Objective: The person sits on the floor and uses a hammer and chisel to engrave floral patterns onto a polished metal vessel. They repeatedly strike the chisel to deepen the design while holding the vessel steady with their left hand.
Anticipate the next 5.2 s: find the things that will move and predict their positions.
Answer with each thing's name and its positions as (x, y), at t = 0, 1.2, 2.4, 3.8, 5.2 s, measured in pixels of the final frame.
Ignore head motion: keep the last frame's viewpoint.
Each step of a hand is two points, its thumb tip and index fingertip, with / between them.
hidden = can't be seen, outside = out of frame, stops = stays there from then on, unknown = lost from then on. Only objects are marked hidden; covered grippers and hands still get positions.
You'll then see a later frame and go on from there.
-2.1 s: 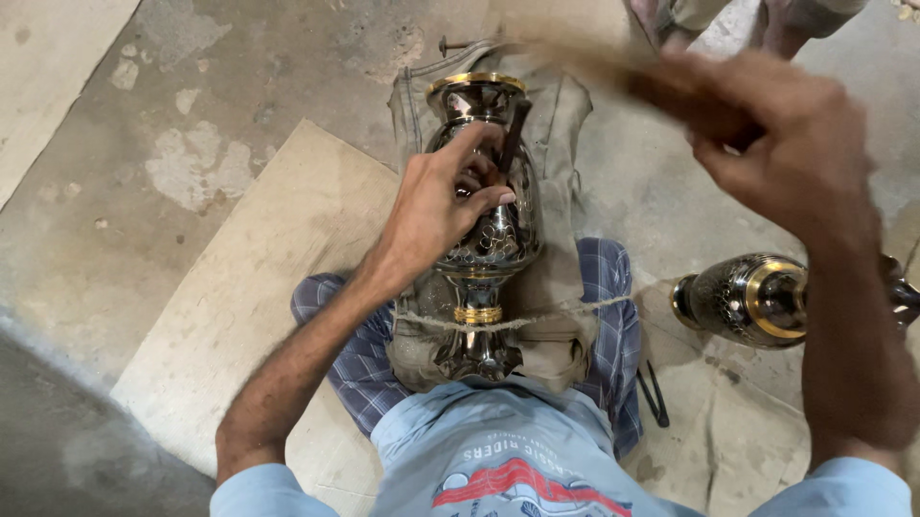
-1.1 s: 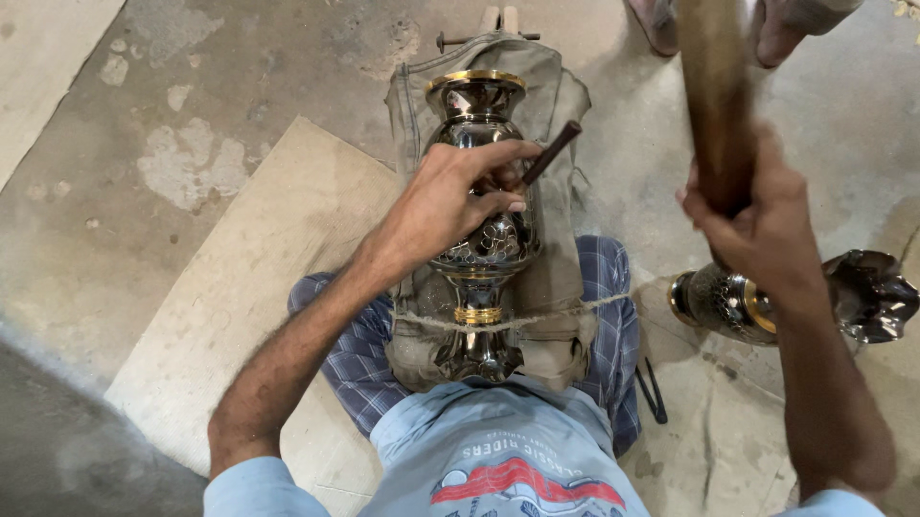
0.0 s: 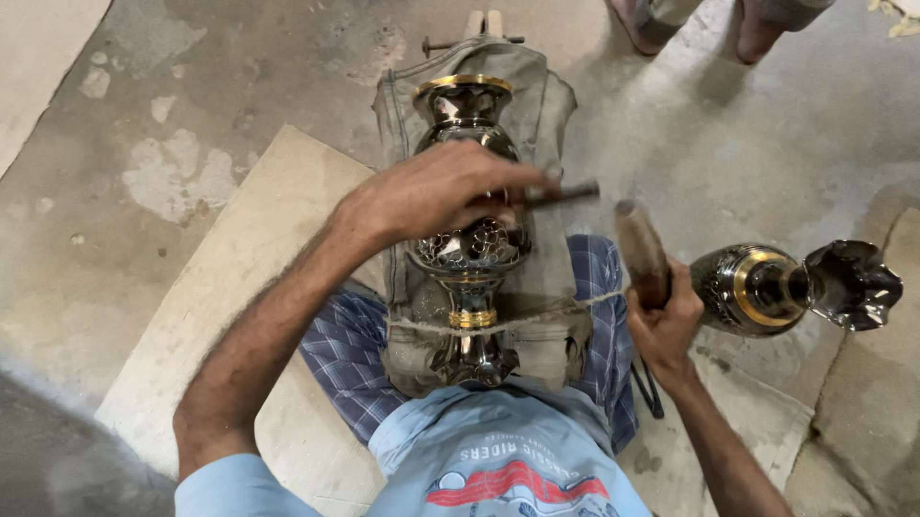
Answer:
dark metal chisel: (555, 197) (562, 225) (560, 206) (545, 164) (473, 130)
wooden mallet stick: (643, 256) (637, 242) (641, 234) (684, 191) (560, 54)
left hand: (513, 218)/(555, 198) (514, 234)/(557, 214) (515, 229)/(557, 195) (515, 203)/(537, 157) (493, 176)/(471, 129)
right hand: (633, 273)/(654, 248) (623, 293)/(642, 269) (641, 295)/(654, 267) (682, 232)/(690, 171) (670, 73)/(609, 14)

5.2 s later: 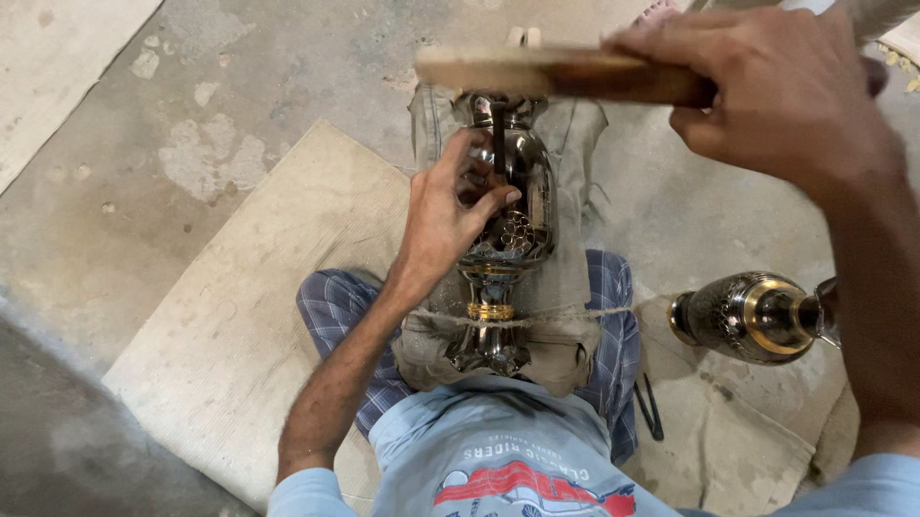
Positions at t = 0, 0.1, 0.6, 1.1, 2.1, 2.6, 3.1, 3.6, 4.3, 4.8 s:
dark metal chisel: (499, 141) (504, 142) (548, 160) (564, 178) (570, 163) (581, 192) (582, 196) (576, 192) (567, 177) (547, 160)
wooden mallet stick: (589, 76) (633, 37) (705, 90) (736, 123) (689, 214) (659, 221) (664, 206) (663, 198) (653, 169) (637, 131)
left hand: (513, 186)/(496, 140) (516, 193)/(499, 138) (528, 210)/(538, 158) (532, 221)/(553, 172) (538, 202)/(564, 153) (541, 223)/(582, 180) (540, 224)/(578, 183) (536, 225)/(572, 183) (532, 214)/(557, 168) (528, 203)/(540, 158)
right hand: (694, 103)/(640, 42) (672, 100)/(644, 15) (688, 155)/(723, 72) (688, 210)/(728, 148) (672, 279)/(707, 230) (664, 285)/(688, 236) (682, 269)/(709, 218) (688, 256)/(709, 205) (696, 235)/(698, 170) (714, 195)/(696, 127)

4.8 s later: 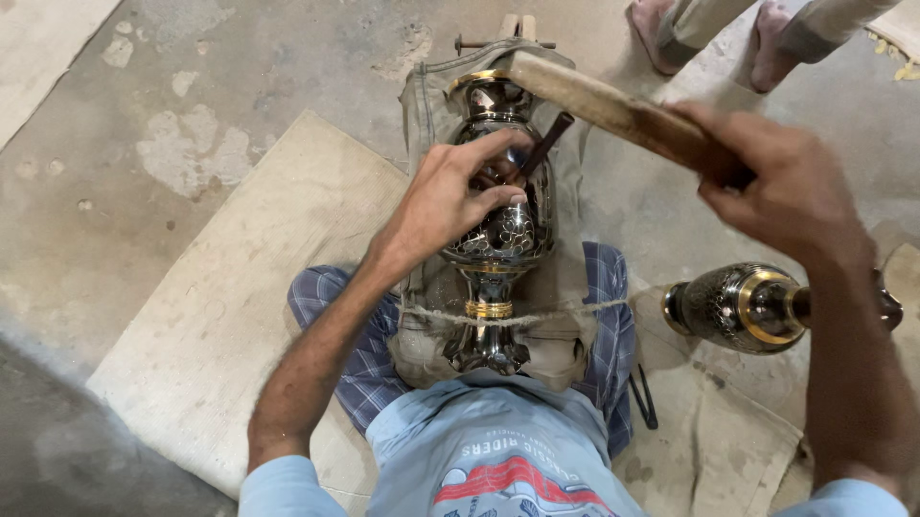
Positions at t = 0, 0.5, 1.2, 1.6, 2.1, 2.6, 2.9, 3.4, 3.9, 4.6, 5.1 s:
dark metal chisel: (540, 151) (506, 139) (463, 146) (459, 153) (485, 145) (531, 157) (560, 181) (568, 237) (530, 150) (551, 165) (549, 159)
wooden mallet stick: (630, 121) (597, 75) (552, 13) (492, 78) (547, 78) (604, 107) (686, 130) (774, 326) (649, 178) (738, 132) (699, 157)
left hand: (522, 195)/(534, 149) (516, 186)/(505, 133) (496, 185)/(463, 143) (496, 187)/(463, 156) (496, 186)/(484, 139) (525, 206)/(524, 150) (521, 225)/(546, 178) (514, 238)/(566, 218) (513, 196)/(527, 138) (519, 205)/(548, 149) (521, 200)/(544, 146)
right hand: (706, 185)/(689, 116) (694, 115)/(638, 44) (612, 51)/outside (626, 75)/(545, 23) (676, 90)/(609, 26) (697, 149)/(675, 82) (692, 186)/(715, 128) (680, 247)/(702, 231) (660, 254)/(684, 192) (710, 225)/(741, 171) (693, 205)/(706, 153)

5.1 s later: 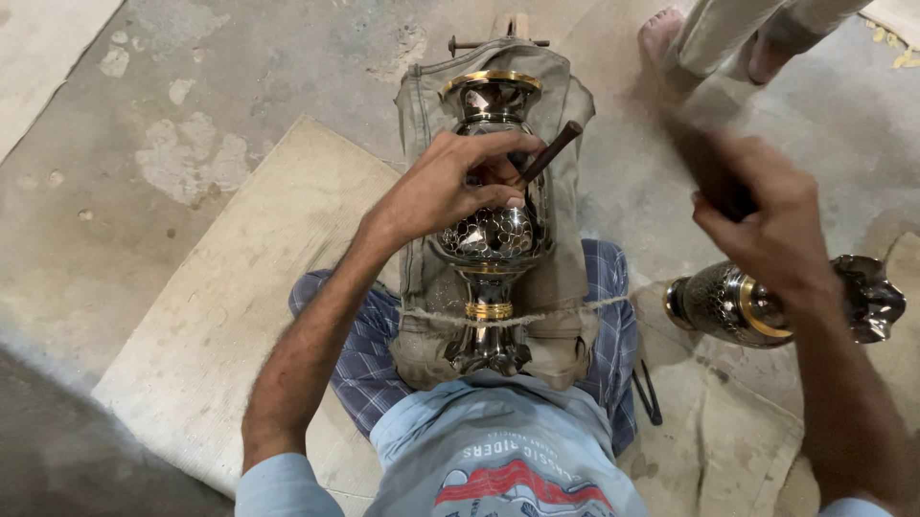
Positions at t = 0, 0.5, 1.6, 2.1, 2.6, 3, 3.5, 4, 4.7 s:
dark metal chisel: (546, 157) (540, 152) (523, 142) (493, 144) (467, 157) (455, 178) (457, 180) (475, 170) (532, 168)
wooden mallet stick: (697, 151) (681, 143) (632, 77) (587, 68) (522, 73) (448, 49) (458, 61) (559, 51) (687, 90)
left hand: (520, 199)/(541, 144) (520, 200)/(535, 144) (516, 192)/(521, 136) (502, 190)/(490, 133) (501, 195)/(468, 149) (490, 204)/(459, 180) (493, 202)/(465, 177) (501, 205)/(474, 163) (515, 216)/(524, 166)
right hand: (692, 199)/(705, 146) (696, 201)/(692, 132) (699, 123)/(685, 61) (699, 92)/(656, 29) (656, 64)/(573, 11) (599, 91)/(540, 15) (612, 82)/(535, 19) (659, 105)/(608, 27) (685, 158)/(682, 79)

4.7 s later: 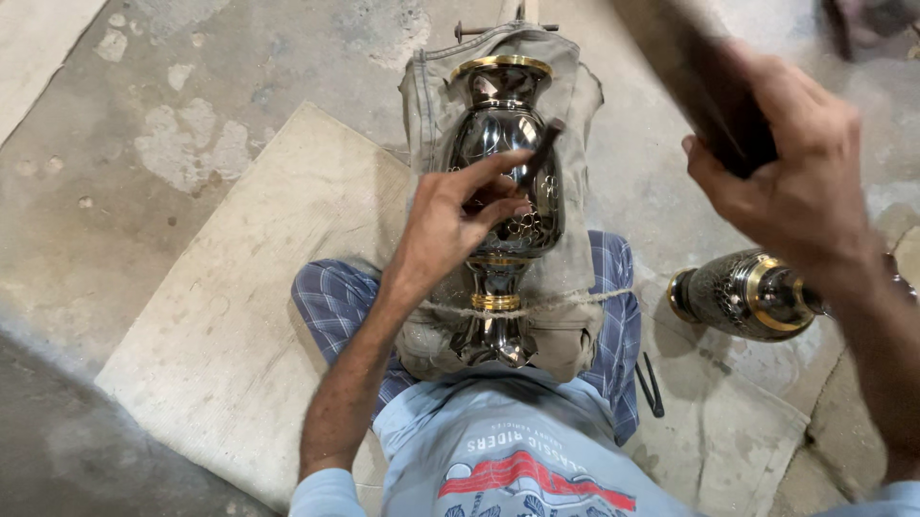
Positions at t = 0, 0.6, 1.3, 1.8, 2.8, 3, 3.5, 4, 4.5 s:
dark metal chisel: (536, 158) (570, 207) (507, 143) (528, 147) (517, 139) (507, 142) (497, 148) stops
wooden mallet stick: (697, 79) (644, 192) (712, 161) (652, 124) (682, 55) (675, 48) (653, 42) (609, 39) (605, 71)
left hand: (518, 206)/(528, 157) (525, 231)/(564, 194) (505, 193)/(503, 135) (513, 196)/(524, 139) (514, 196)/(510, 136) (509, 196)/(501, 138) (505, 197)/(491, 144) stops
right hand: (693, 149)/(692, 67) (691, 240)/(706, 194) (702, 236)/(725, 173) (691, 198)/(705, 124) (697, 118)/(698, 35) (692, 107)/(693, 60) (684, 99)/(681, 48) (678, 91)/(637, 12) (720, 125)/(700, 48)

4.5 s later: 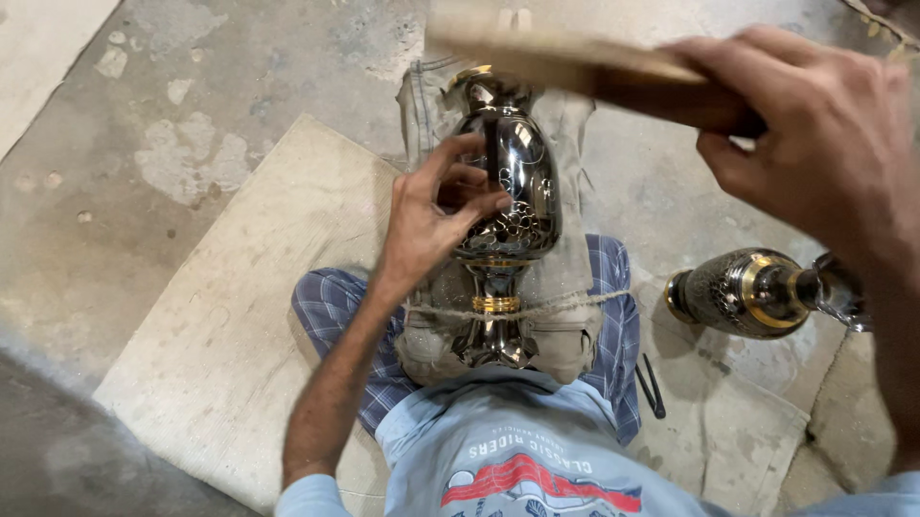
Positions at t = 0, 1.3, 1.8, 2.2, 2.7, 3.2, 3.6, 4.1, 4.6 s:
dark metal chisel: (492, 155) (569, 240) (476, 175) (476, 179) (503, 178) (513, 185) (522, 189) (550, 198) (568, 231)
wooden mallet stick: (597, 79) (707, 294) (602, 176) (566, 113) (565, 122) (600, 138) (711, 119) (728, 151) (792, 269)
left hand: (504, 199)/(487, 148) (509, 233)/(562, 218) (496, 213)/(472, 163) (500, 213)/(474, 172) (509, 214)/(497, 171) (510, 221)/(509, 180) (511, 224)/(519, 179) (518, 234)/(540, 189) (522, 246)/(564, 215)
right hand: (710, 129)/(688, 55) (651, 284)/(680, 267) (677, 229)/(664, 178) (699, 117)/(643, 46) (686, 142)/(650, 72) (716, 179)/(687, 111) (728, 181)/(737, 111) (708, 203)/(747, 148) (689, 268)/(719, 252)

